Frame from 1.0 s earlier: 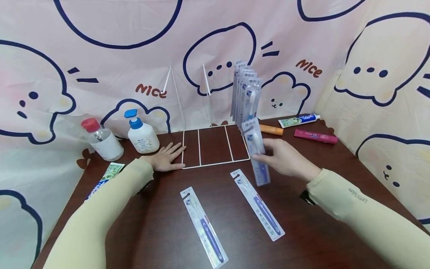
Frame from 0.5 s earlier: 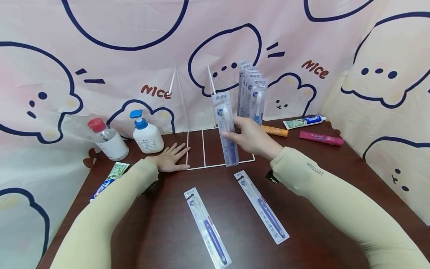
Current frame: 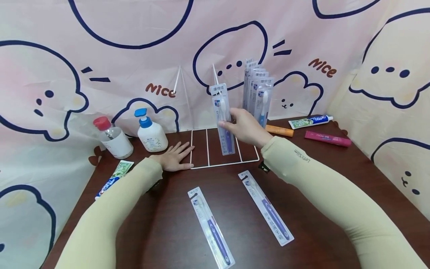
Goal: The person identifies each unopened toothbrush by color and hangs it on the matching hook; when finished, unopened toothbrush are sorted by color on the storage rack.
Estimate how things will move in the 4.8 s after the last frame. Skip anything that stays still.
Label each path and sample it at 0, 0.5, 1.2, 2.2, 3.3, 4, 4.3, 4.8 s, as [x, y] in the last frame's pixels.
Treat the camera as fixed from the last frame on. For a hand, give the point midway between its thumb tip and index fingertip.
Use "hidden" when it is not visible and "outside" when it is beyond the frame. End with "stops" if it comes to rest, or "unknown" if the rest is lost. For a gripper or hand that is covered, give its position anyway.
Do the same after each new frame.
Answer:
packaged purple toothbrush: [223, 120] [215, 100] [215, 93] stops
packaged purple toothbrush: [265, 207] [265, 207] [265, 207] [275, 211] [279, 188] [272, 185] [245, 145] [221, 118]
right hand: [215, 120] [211, 98] [214, 95] [261, 200] [272, 187] [264, 183] [238, 147] [217, 118]

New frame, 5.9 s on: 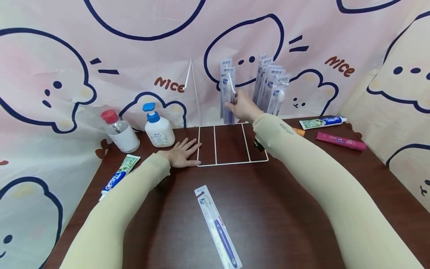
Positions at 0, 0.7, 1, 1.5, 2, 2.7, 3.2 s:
packaged purple toothbrush: [218, 227] [218, 228] [228, 221] [240, 197] [240, 146] [236, 119] [231, 107]
right hand: [224, 100] [201, 210] [215, 208] [235, 196] [235, 148] [230, 119] [226, 107]

